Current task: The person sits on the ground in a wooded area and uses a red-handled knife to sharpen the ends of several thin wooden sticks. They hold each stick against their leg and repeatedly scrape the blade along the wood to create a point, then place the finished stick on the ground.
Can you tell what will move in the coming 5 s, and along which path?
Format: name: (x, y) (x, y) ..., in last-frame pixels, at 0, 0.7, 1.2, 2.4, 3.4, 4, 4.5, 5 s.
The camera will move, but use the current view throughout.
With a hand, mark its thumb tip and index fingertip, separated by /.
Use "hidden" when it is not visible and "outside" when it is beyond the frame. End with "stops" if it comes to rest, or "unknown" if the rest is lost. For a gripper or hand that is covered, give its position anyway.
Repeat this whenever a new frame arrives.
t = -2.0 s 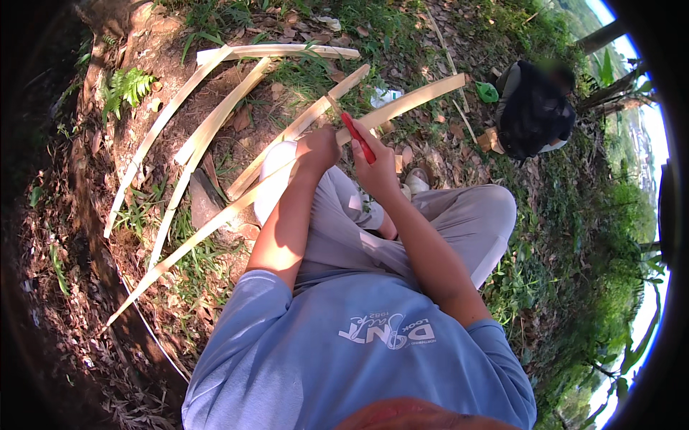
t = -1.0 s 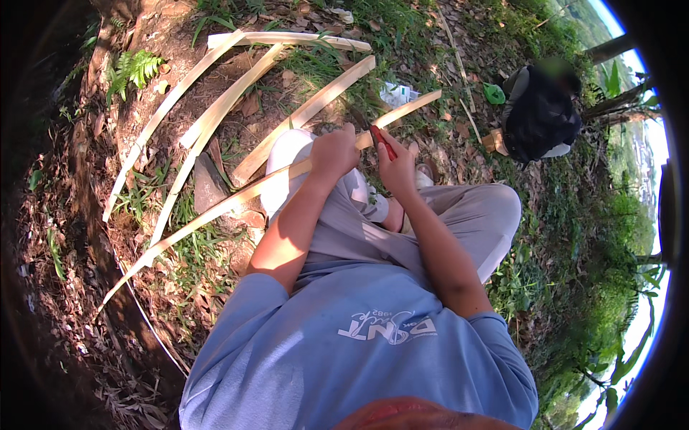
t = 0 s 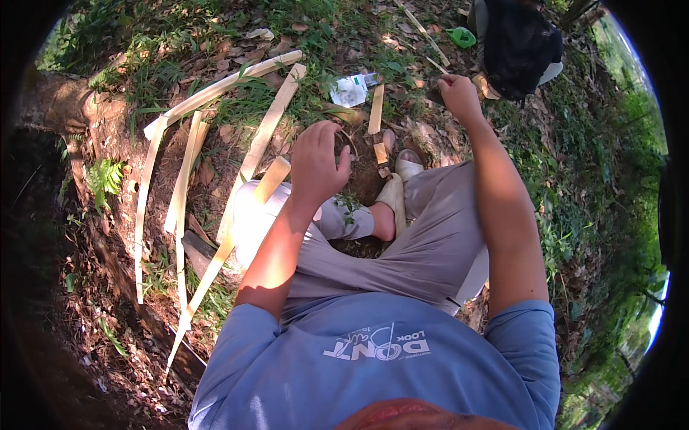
red-handled pruning saw: (438, 92) (435, 91) (431, 90) (453, 101) (452, 106) (439, 100) (340, 129) (356, 137)
pair of short bamboo slats: (187, 172) (187, 172) (187, 172) (187, 172) (189, 176) (155, 231) (242, 145) (383, 137)
short bamboo offcut: (377, 109) (377, 112) (386, 123) hidden hidden hidden hidden hidden
left hand: (348, 149)/(336, 127) (387, 132)/(363, 121) (405, 154)/(401, 156) (187, 226)/(178, 236) (178, 223)/(170, 215) (155, 264)/(156, 276) (252, 258)/(241, 245) (348, 243)/(346, 222)
right hand: (438, 86)/(440, 81) (437, 83)/(440, 82) (436, 75)/(436, 74) (455, 80)/(451, 85) (456, 87)/(453, 93) (442, 79)/(438, 80) (367, 119)/(363, 100) (374, 148)/(362, 141)

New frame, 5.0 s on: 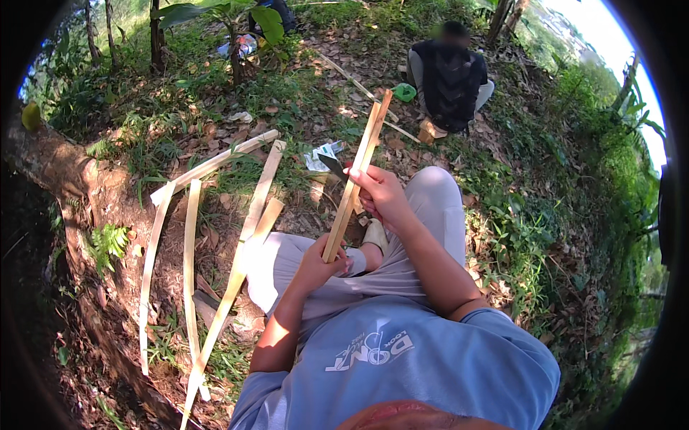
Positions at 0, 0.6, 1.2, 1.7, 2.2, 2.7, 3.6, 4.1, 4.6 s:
red-handled pruning saw: (340, 170) (346, 172) (350, 177) (359, 185) (366, 189) (366, 181) (363, 194) (363, 192) (379, 200)
pair of short bamboo slats: (357, 175) (360, 171) (366, 179) (374, 187) (383, 189) (377, 177) (379, 192) (381, 192) (378, 185)
left hand: (349, 263)/(343, 247) (351, 245)/(347, 232) (341, 230)/(343, 241) (343, 218)/(352, 235) (352, 212)/(358, 234) (350, 229)/(349, 238) (363, 221)/(360, 238) (362, 221)/(355, 244) (352, 225)/(349, 243)
right hand: (354, 173)/(344, 174) (359, 176)/(348, 177) (367, 176)/(354, 182) (381, 168)/(370, 183) (391, 167)/(378, 183) (379, 174)/(367, 187) (395, 166)/(372, 185) (397, 168)/(374, 186) (386, 173)/(378, 193)

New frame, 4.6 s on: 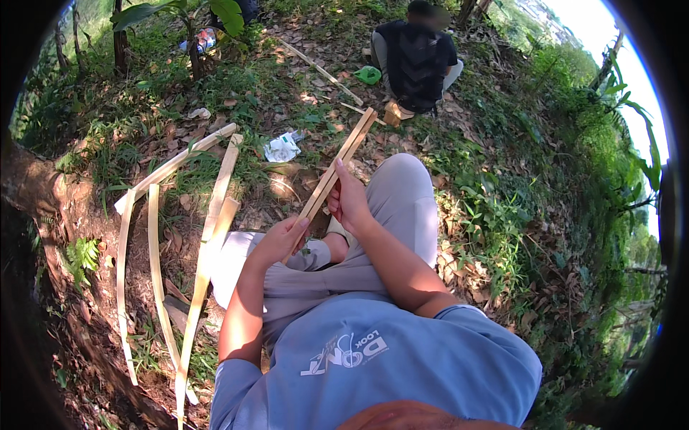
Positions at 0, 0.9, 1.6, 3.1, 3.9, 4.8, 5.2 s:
red-handled pruning saw: (334, 190) (330, 198) (332, 195) (322, 203) (326, 197) (307, 212) (318, 224)
long tapered bamboo strip: (199, 295) (199, 295) (199, 295) (185, 342) (187, 323) (202, 291) (202, 291)
pair of short bamboo slats: (334, 174) (322, 181) (327, 163) (311, 181) (318, 174) (309, 176) (306, 183)
left hand: (307, 219)/(306, 237) (309, 230)/(305, 235) (326, 214)/(317, 213) (203, 307)/(197, 305) (221, 257)/(207, 252) (286, 227)/(263, 198) (300, 216)/(288, 203)
right hand: (340, 162)/(332, 183) (338, 164)/(324, 179) (350, 158)/(329, 176) (317, 160)/(327, 183) (324, 155)/(336, 178) (301, 179)/(309, 194) (297, 188)/(307, 201)

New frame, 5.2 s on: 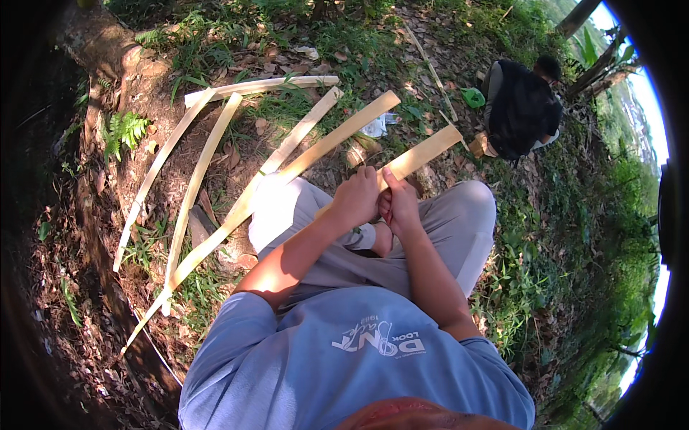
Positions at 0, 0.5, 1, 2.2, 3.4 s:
pair of short bamboo slats: (396, 170) (328, 137) (334, 124) (336, 127) (332, 133)
left hand: (373, 196)/(369, 179) (310, 162)/(303, 139) (317, 156)/(306, 139) (320, 149)/(311, 138) (320, 155)/(314, 141)
right hand: (386, 169)/(389, 186) (375, 166)/(367, 184) (372, 164)/(370, 190) (374, 166)/(369, 187) (379, 167)/(373, 181)

